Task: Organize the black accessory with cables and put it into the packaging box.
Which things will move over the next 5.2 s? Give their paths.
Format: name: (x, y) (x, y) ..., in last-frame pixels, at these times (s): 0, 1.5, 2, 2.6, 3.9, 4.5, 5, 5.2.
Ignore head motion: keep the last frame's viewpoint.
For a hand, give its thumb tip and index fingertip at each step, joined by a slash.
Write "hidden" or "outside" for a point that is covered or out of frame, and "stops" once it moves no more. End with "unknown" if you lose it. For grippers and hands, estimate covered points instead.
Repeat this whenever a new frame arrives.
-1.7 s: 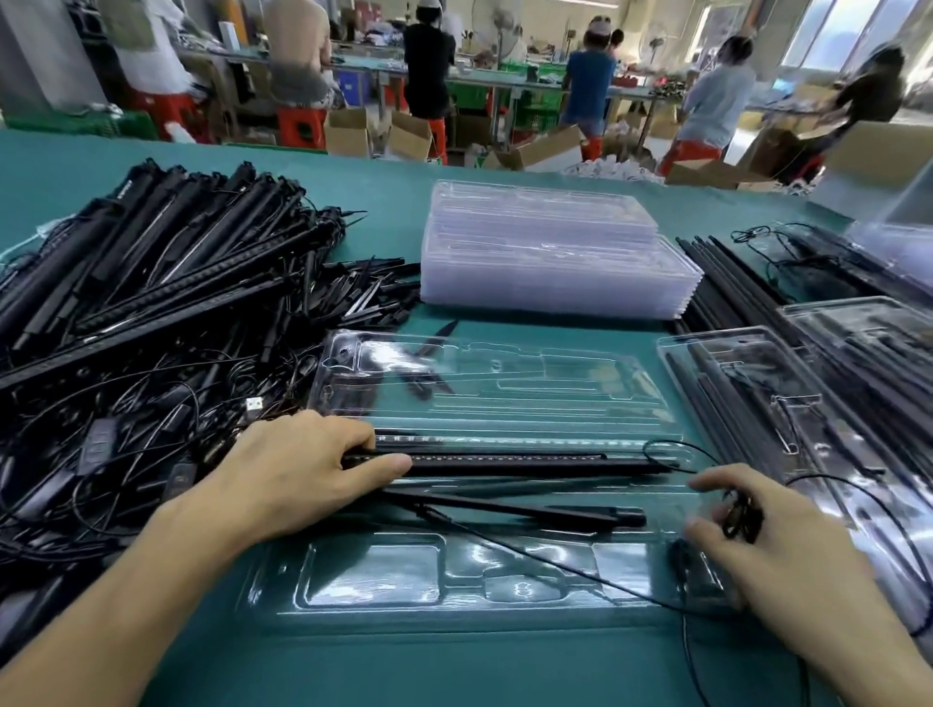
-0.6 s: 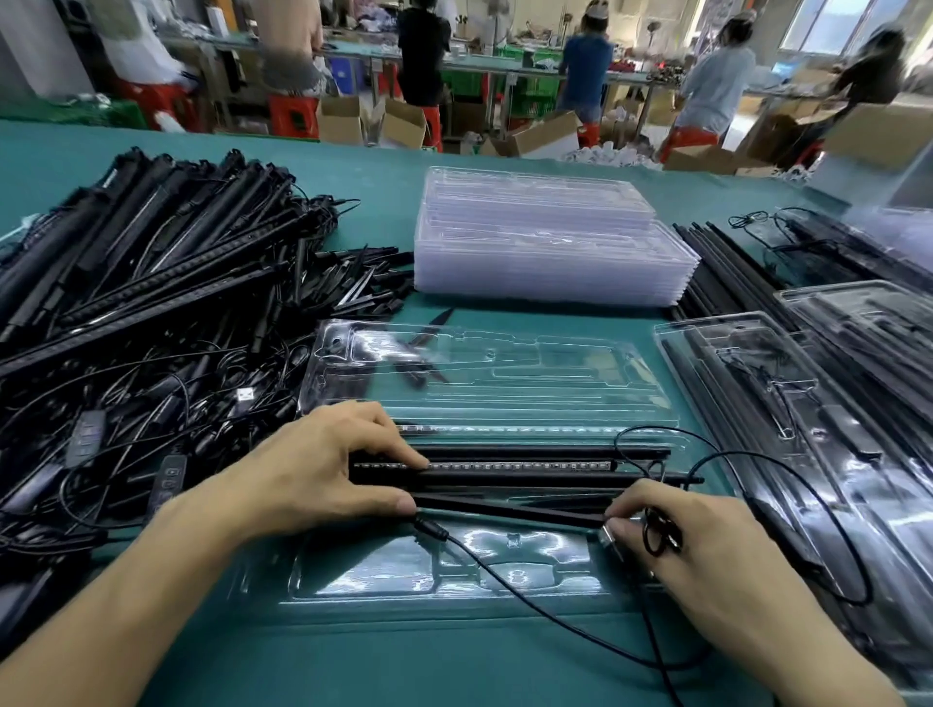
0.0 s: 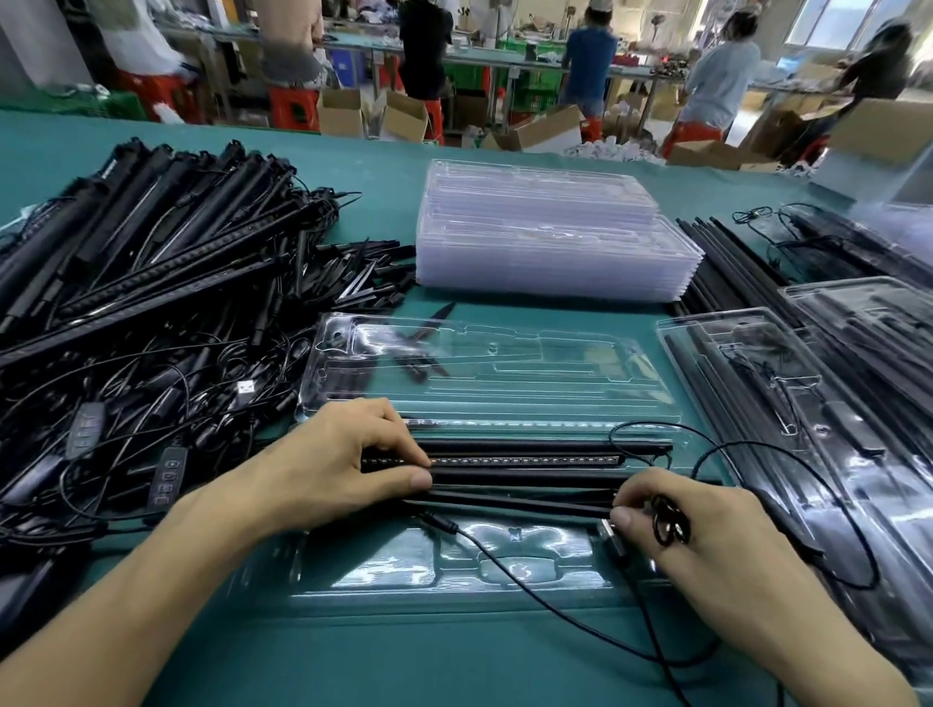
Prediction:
left hand: (430, 481)/(434, 469) (429, 439)/(428, 434) (463, 480)/(460, 470) (443, 481)/(448, 468) (405, 491)/(408, 479) (405, 497)/(404, 487) (407, 493)/(392, 488) (406, 492)/(392, 491)
right hand: (611, 517)/(617, 512) (638, 473)/(622, 454) (627, 460)/(619, 467) (568, 514)/(562, 484) (412, 553)/(430, 544) (488, 568)/(506, 533) (598, 504)/(597, 494) (646, 482)/(621, 451)

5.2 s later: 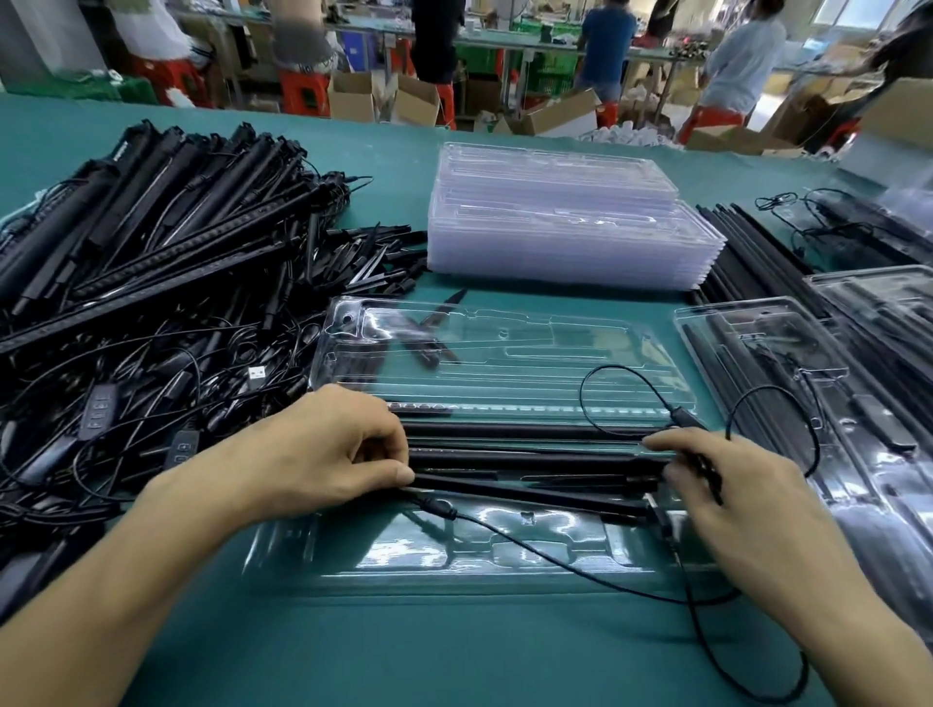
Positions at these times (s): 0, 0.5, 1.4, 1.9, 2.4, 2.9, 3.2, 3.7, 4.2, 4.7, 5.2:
left hand: (416, 478)/(402, 477) (417, 481)/(401, 480) (414, 483)/(401, 482) (424, 480)/(413, 468) (428, 433)/(417, 438) (430, 437)/(428, 433) (436, 429)/(429, 423) (423, 431)/(428, 427) (395, 478)/(403, 434) (399, 473)/(403, 458) (398, 469)/(416, 428)
right hand: (663, 472)/(637, 441) (644, 458)/(633, 451) (656, 468)/(645, 461) (671, 538)/(666, 517) (659, 462)/(638, 451) (610, 441)/(609, 447) (613, 444)/(602, 424) (608, 441)/(599, 430) (621, 434)/(616, 431) (619, 437)/(606, 434) (627, 439)/(621, 443)

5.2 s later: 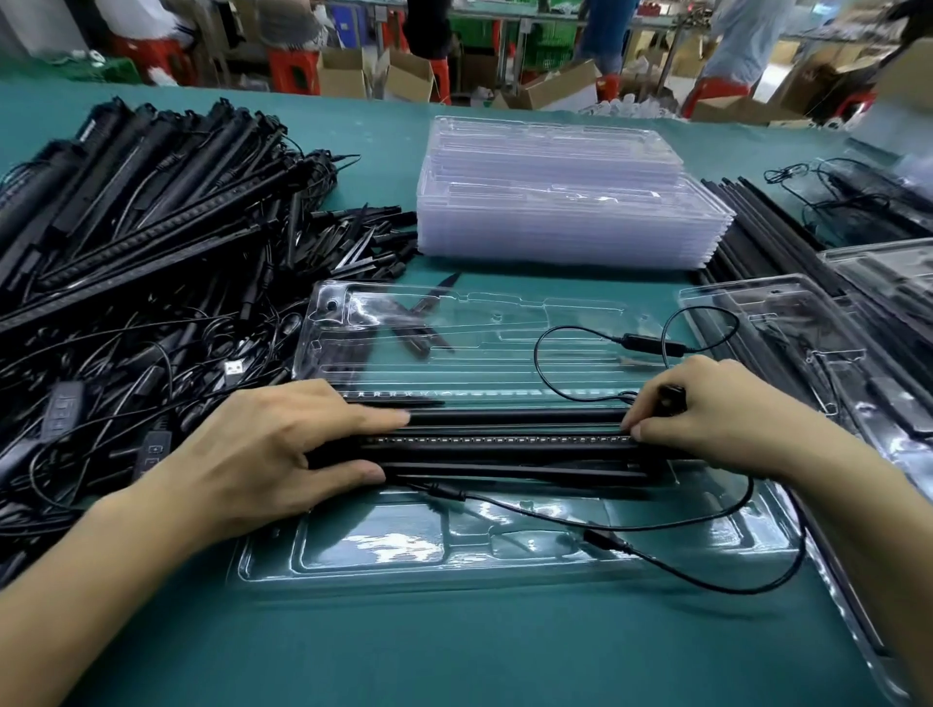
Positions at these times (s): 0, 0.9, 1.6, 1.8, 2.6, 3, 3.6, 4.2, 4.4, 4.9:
black LED light bar with USB cable and controller: (484, 452) (486, 455) (492, 426) (492, 444) (491, 445) (490, 449) (491, 448) (496, 451) (501, 453) (512, 455)
left hand: (385, 469)/(405, 422) (393, 433)/(404, 437) (406, 408)/(399, 409) (406, 414)/(402, 411) (404, 416)/(425, 412) (424, 467)/(424, 453) (421, 460)/(426, 445) (594, 351)/(620, 408) (520, 316)/(541, 371) (459, 332)/(463, 453)
right hand: (631, 429)/(624, 435) (640, 453)/(634, 453) (657, 418)/(633, 404) (643, 447)/(623, 436) (635, 435)/(608, 427) (634, 444)/(618, 428) (673, 469)/(665, 475) (542, 551)/(533, 485) (753, 461)/(710, 404) (614, 408)/(627, 324)

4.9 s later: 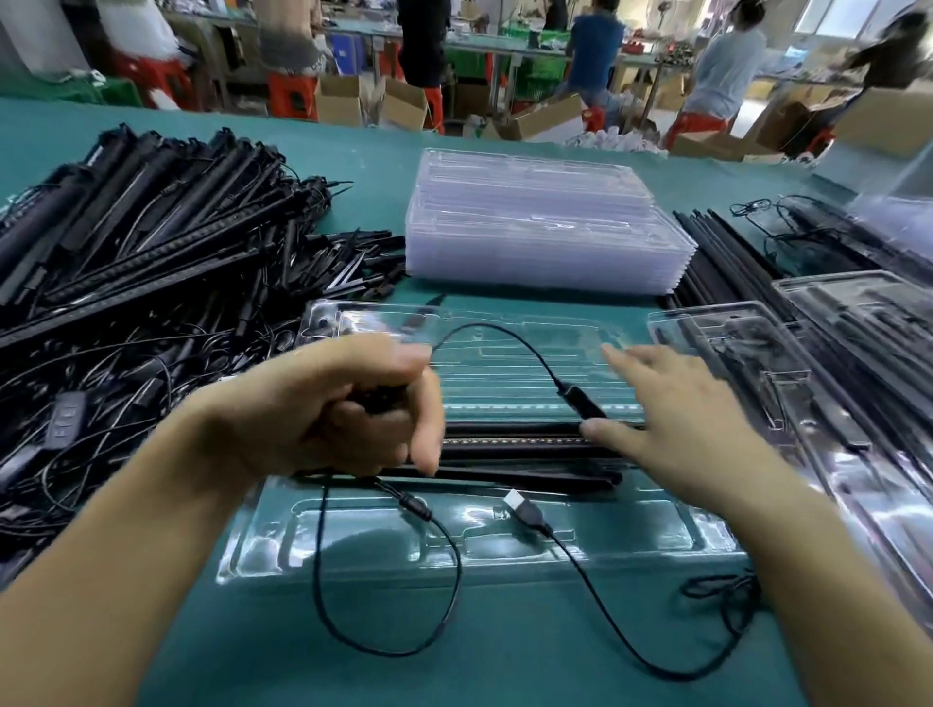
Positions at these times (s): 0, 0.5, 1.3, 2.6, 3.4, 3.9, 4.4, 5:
left hand: (430, 350)/(433, 453) (382, 386)/(354, 394) (474, 416)/(460, 374) (261, 313)/(269, 345) (402, 419)/(388, 407) (480, 538)/(436, 524) (422, 480)/(368, 473) (421, 455)/(420, 427)
right hand: (581, 421)/(594, 344) (572, 441)/(575, 428) (751, 345)/(730, 293) unknown

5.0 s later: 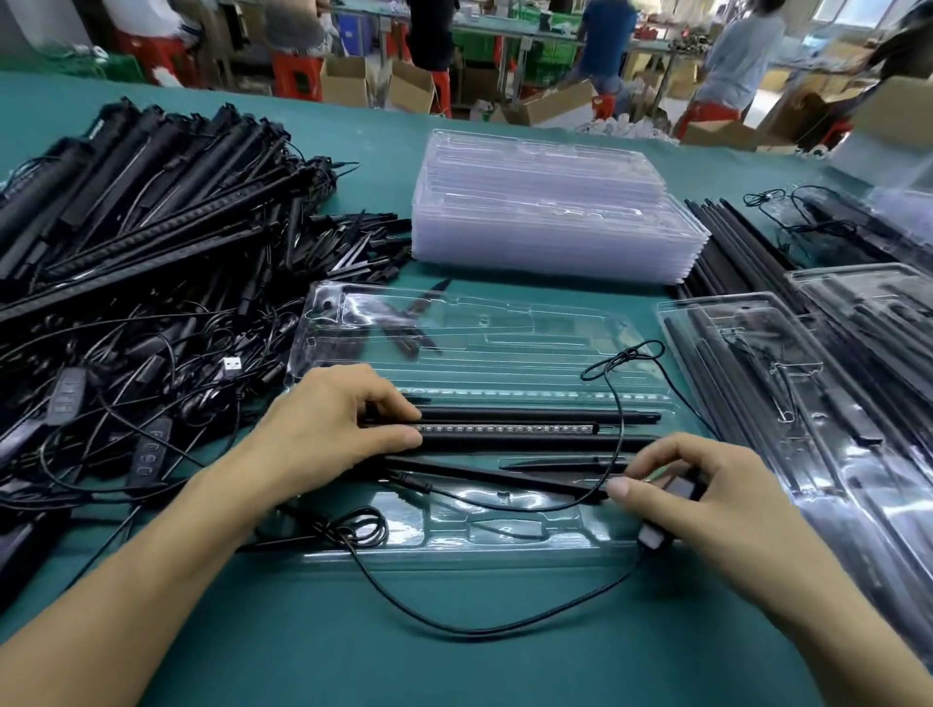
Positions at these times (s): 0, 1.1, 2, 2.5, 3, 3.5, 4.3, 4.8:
left hand: (423, 440)/(424, 411) (498, 470)/(478, 465) (505, 537)/(487, 516) (500, 533)/(513, 524) (493, 540)/(513, 517) (507, 539)/(504, 489) (509, 531)/(499, 503) (652, 561)/(637, 465)
right hand: (604, 481)/(622, 476) (555, 538)/(560, 506) (526, 513)/(519, 507) (518, 532)/(506, 509) (519, 543)/(522, 518) (524, 525)/(528, 524) (663, 360)/(641, 347) (677, 465)/(662, 438)

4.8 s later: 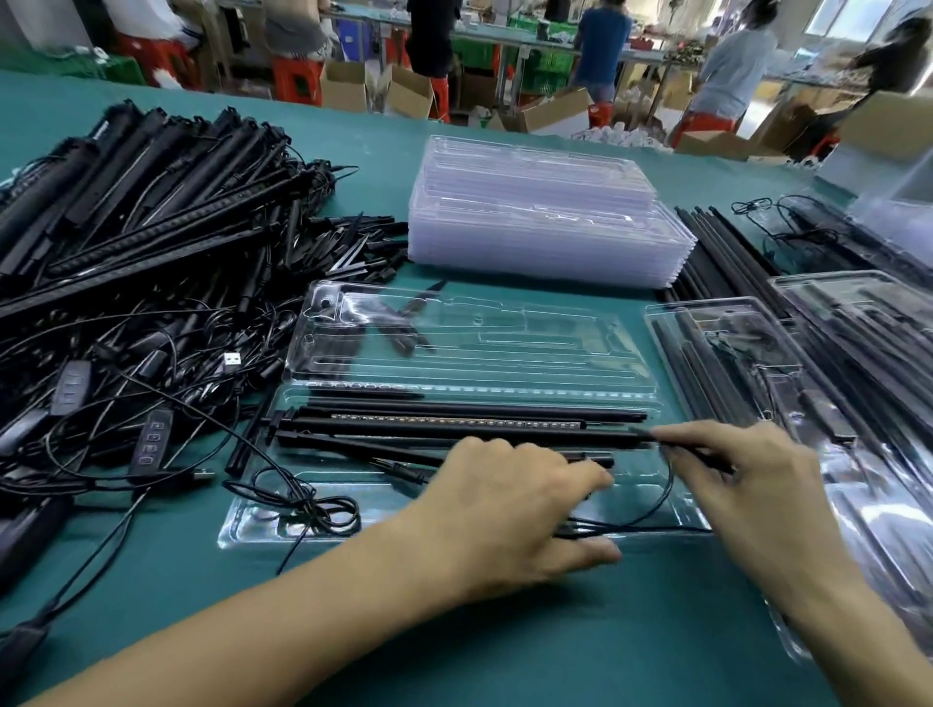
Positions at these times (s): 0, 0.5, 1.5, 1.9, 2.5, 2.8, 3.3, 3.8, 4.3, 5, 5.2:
black LED light bar with USB cable and controller: (466, 433) (445, 433) (464, 437) stops
left hand: (634, 547)/(621, 458) (602, 485)/(570, 462) (597, 481)/(586, 478) (584, 476)/(581, 481) (599, 479)/(584, 480) (595, 503)/(610, 499) (618, 505)/(612, 487) (636, 510)/(616, 488) (627, 504)/(642, 471) (618, 493)/(633, 478) (625, 495)/(618, 484)
right hand: (661, 459)/(646, 433) (651, 514)/(629, 510) (676, 501)/(677, 506) (643, 457)/(644, 468) (661, 473)/(630, 446) (643, 508)/(630, 468) (650, 522)/(657, 516) (644, 507)/(635, 479) (651, 527)/(664, 522) (620, 505)/(601, 444) (621, 502)/(617, 494)

